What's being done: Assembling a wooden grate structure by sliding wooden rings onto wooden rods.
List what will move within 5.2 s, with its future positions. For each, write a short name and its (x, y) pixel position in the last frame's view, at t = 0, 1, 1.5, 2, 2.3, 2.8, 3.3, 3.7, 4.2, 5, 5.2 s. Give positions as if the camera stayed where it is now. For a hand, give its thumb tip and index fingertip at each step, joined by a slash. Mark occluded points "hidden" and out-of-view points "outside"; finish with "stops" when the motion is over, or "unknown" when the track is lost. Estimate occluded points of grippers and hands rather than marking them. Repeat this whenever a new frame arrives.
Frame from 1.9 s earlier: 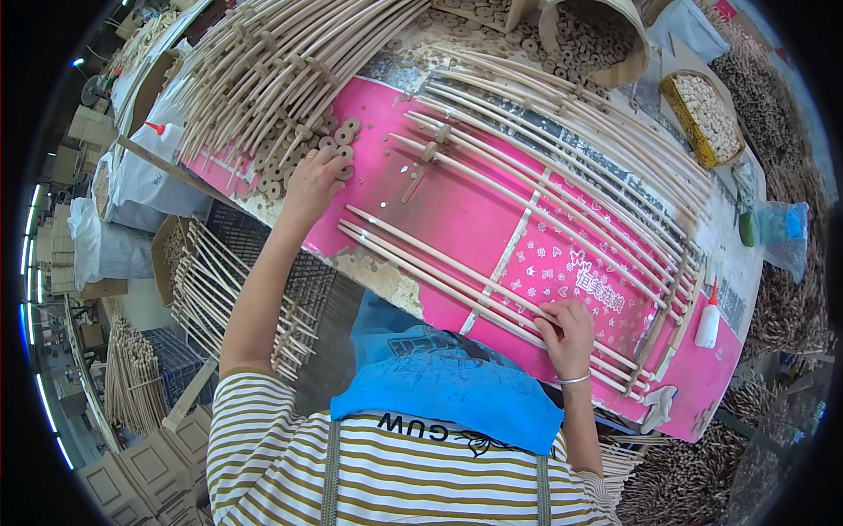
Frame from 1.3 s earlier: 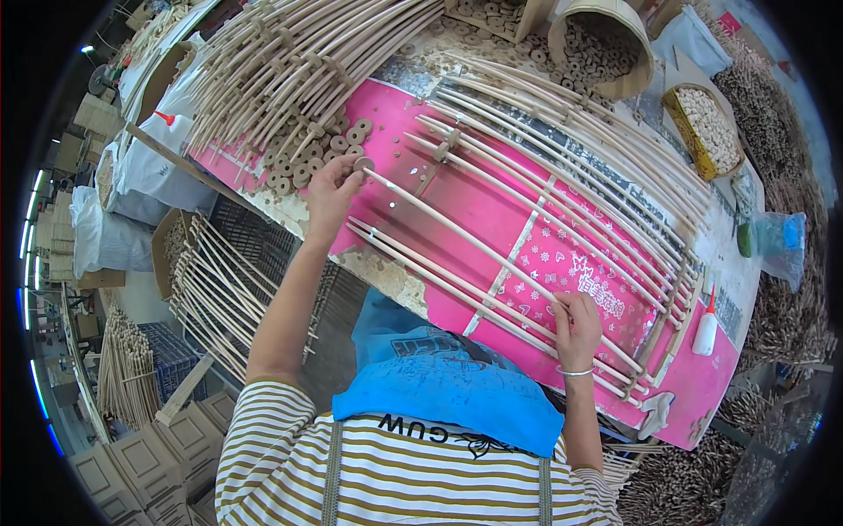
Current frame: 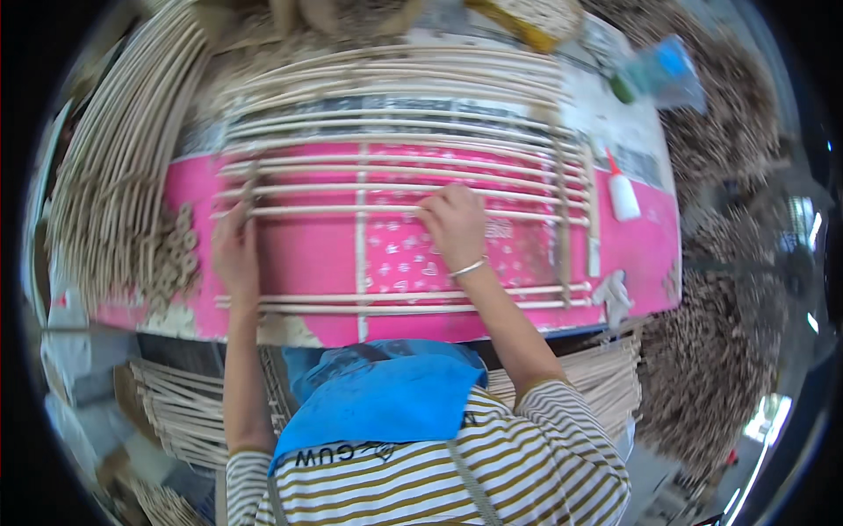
pointed wooden rod: (402, 296) (393, 288) (389, 264) (389, 244) (388, 236) (401, 224) (407, 226) (398, 223) (410, 217) stops
pointed wooden rod: (402, 309) (402, 309) (402, 309) (402, 309) (402, 309) (402, 309) (402, 309) (402, 309) (395, 298) (388, 244) (380, 242)
wooden ring: hidden (180, 254) (187, 255) (209, 245) (227, 239) (251, 228) (251, 227) (245, 231) (254, 229) stops
left hand: (254, 217)/(247, 199) (191, 256)/(183, 241) (203, 252)/(195, 242) (214, 245)/(212, 242) (234, 241)/(228, 238) (255, 233)/(250, 229) (251, 234)/(249, 230) (243, 240)/(241, 235) (191, 267)/(187, 262) (205, 234)/(201, 227) (195, 233)/(191, 231)
right hand: (422, 215)/(430, 211) (457, 297)/(458, 282) (457, 278)/(459, 272) (452, 263)/(454, 257) (449, 257)/(454, 246) (445, 234)/(451, 226) (431, 232)/(440, 226) (436, 245)/(442, 232) (454, 310)/(457, 299) (457, 269)/(460, 264) (448, 265)/(451, 259)

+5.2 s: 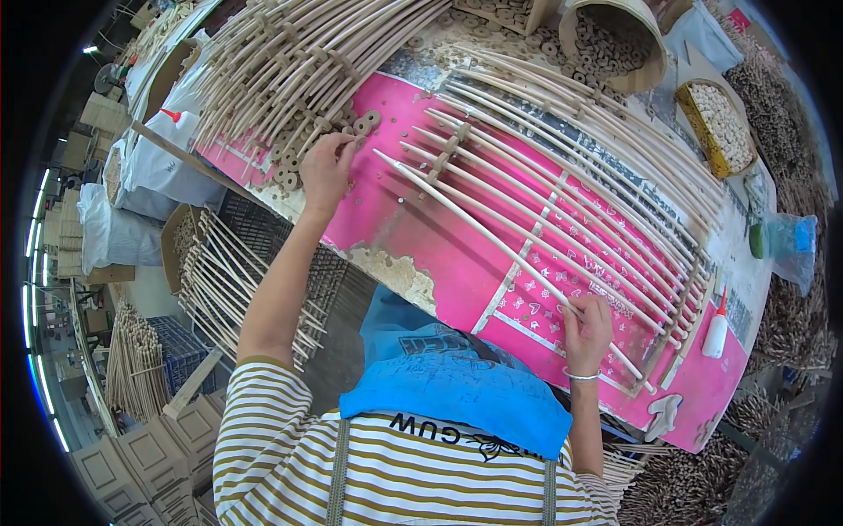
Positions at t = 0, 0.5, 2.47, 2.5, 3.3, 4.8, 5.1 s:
pointed wooden rod: (512, 255) (513, 256) (530, 264) (529, 264) (540, 274) stops
wooden ring: (353, 143) (367, 155) (418, 197) (417, 197) (392, 191) (390, 191) (407, 198)
left hand: (357, 146)/(352, 142) (363, 156)/(362, 153) (413, 198)/(413, 189) (411, 197)/(410, 188) (395, 190)/(396, 183) (399, 192)/(395, 177) (401, 190)/(398, 176)
right hand: (569, 308)/(575, 304) (571, 307)/(578, 302) (575, 297)/(583, 292) (574, 296)/(582, 292) (555, 285)/(563, 282) (591, 283)/(595, 280) (601, 291)/(605, 286)

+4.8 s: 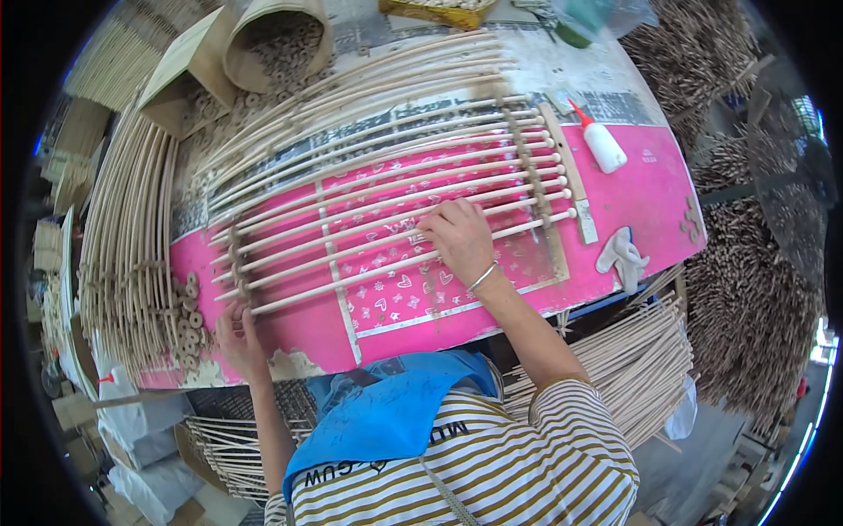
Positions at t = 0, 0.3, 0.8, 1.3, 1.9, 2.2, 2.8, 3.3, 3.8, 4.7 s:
pointed wooden rod: (398, 266) (385, 268) (365, 277) (368, 276) (368, 276) (369, 277) (352, 277) stops
bunch of wooden rods with rings: (386, 192) (386, 192) (386, 192) (386, 192) (386, 192) (386, 192) (386, 192) (386, 192) (383, 200) (199, 456)
left hand: (244, 312)/(235, 304) (241, 311)/(233, 303) (240, 319)/(232, 313) (254, 294)/(245, 291) (247, 295)/(241, 293) (244, 295)/(238, 291) (285, 301)/(277, 291) (308, 247)/(305, 226) (320, 236)/(319, 223) (251, 485)/(246, 488)
right hand: (423, 232)/(423, 228) (439, 229)/(437, 223) (436, 234)/(433, 223) (419, 234)/(414, 225) (416, 235)/(414, 229) (416, 235)/(414, 228) (431, 284)/(426, 277) (434, 301)/(429, 295) (437, 300)/(433, 295) (398, 273)/(393, 267)

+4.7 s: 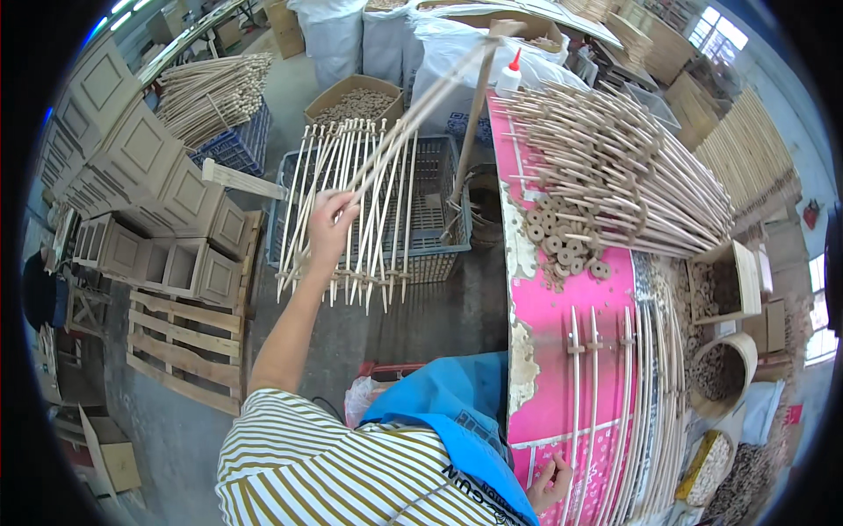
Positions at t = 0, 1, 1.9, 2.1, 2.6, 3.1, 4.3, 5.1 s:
pointed wooden rod: (594, 414) (594, 414) (584, 418) (572, 354) (322, 174) (287, 193) hidden hidden
pointed wooden rod: (576, 414) (576, 414) (573, 420) (559, 366) (315, 173) (279, 192) hidden hidden
pointed wooden rod: (626, 414) (626, 414) (626, 414) (626, 414) (626, 414) (626, 414) (626, 414) (549, 434)
wooden ring: (594, 346) (594, 346) (580, 337) (513, 283) hidden hidden hidden hidden
wooden ring: (576, 350) (576, 350) (563, 342) (499, 297) hidden hidden hidden hidden
left hand: (360, 210)/(356, 198) (353, 235)/(336, 227) (558, 409)/(562, 404) (541, 358)/(547, 356) (306, 239)/(302, 234) (283, 232)/(277, 230) (527, 297)/(541, 292) (592, 257)/(602, 254)
right hand: (552, 464)/(555, 458) (545, 472)/(547, 467) (536, 463)/(541, 457) (540, 462)/(546, 456) (544, 464)/(551, 459) (554, 467)/(564, 465) (586, 478)/(596, 473) (584, 476)/(597, 474)

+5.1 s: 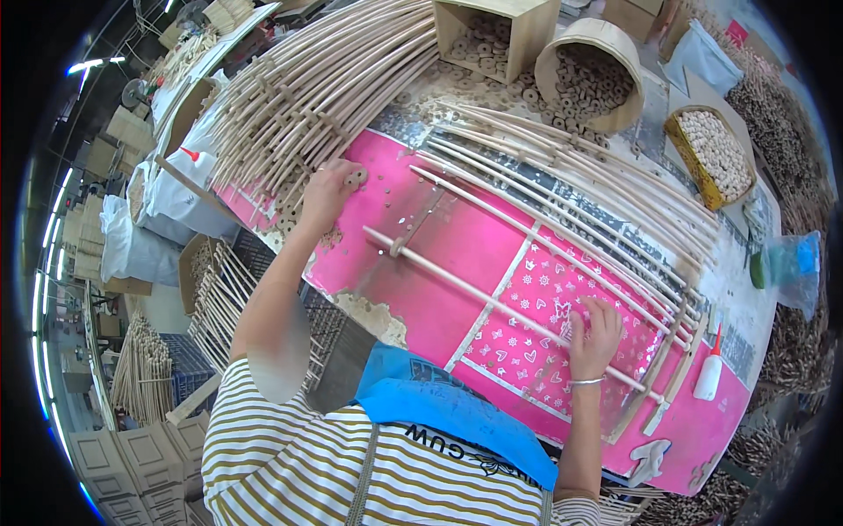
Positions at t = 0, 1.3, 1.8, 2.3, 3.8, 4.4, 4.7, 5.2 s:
pointed wooden rod: (507, 310) (508, 331) stops
pointed wooden rod: (543, 242) (542, 251) (558, 263) (550, 257) stops
pointed wooden rod: (551, 224) (551, 224) (551, 224) (551, 224) (551, 225) (547, 242) (535, 258) (535, 274)
wooden ring: (357, 176) (423, 184) (426, 184) (435, 190) stops
wooden ring: hidden (355, 175) (355, 175) (355, 175) (376, 148) (393, 161) (402, 183) (392, 198)
left hand: (347, 177)/(352, 164) (425, 178)/(404, 151) (418, 179)/(410, 148) (427, 196)/(438, 179) (380, 151)/(382, 143) (386, 155)/(399, 148) (399, 178)/(387, 149) (390, 193)/(382, 161)
right hand: (574, 312)/(585, 297) (582, 283)/(588, 279) (569, 272)/(576, 270) (576, 278)/(582, 275) (604, 255)/(608, 253) (600, 281)/(604, 278) (583, 293)/(588, 290) (554, 294)/(565, 289)

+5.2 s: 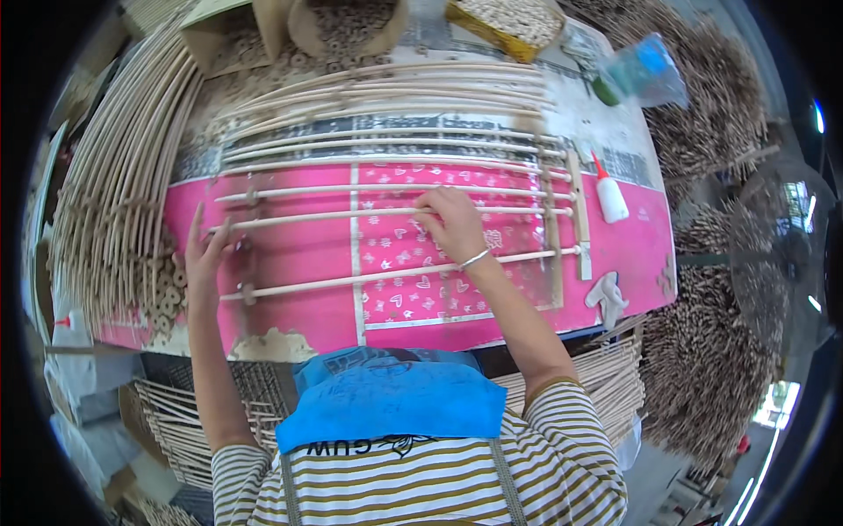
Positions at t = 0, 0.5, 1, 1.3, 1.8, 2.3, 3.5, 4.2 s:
pointed wooden rod: (393, 159) (393, 159) (393, 159) (393, 159) (393, 159) (393, 159) (381, 189) (373, 192)
wooden ring: (227, 229) (242, 219) (254, 219) stops
wooden ring: hidden hidden hidden hidden hidden hidden (185, 229) (213, 210)
left hand: (224, 226)/(204, 201) (240, 236)/(239, 203) (243, 232)/(246, 207) (240, 231)/(243, 207) (249, 230)/(250, 208) (236, 214)/(233, 191) (186, 230)/(187, 226) (208, 209)/(216, 203)
right hand: (417, 218)/(424, 207) (428, 213)/(435, 206) (431, 213)/(437, 206) (430, 209)/(436, 205) (437, 209)/(442, 207) (443, 203)/(446, 197) (453, 186)/(452, 180) (442, 197)/(445, 190)

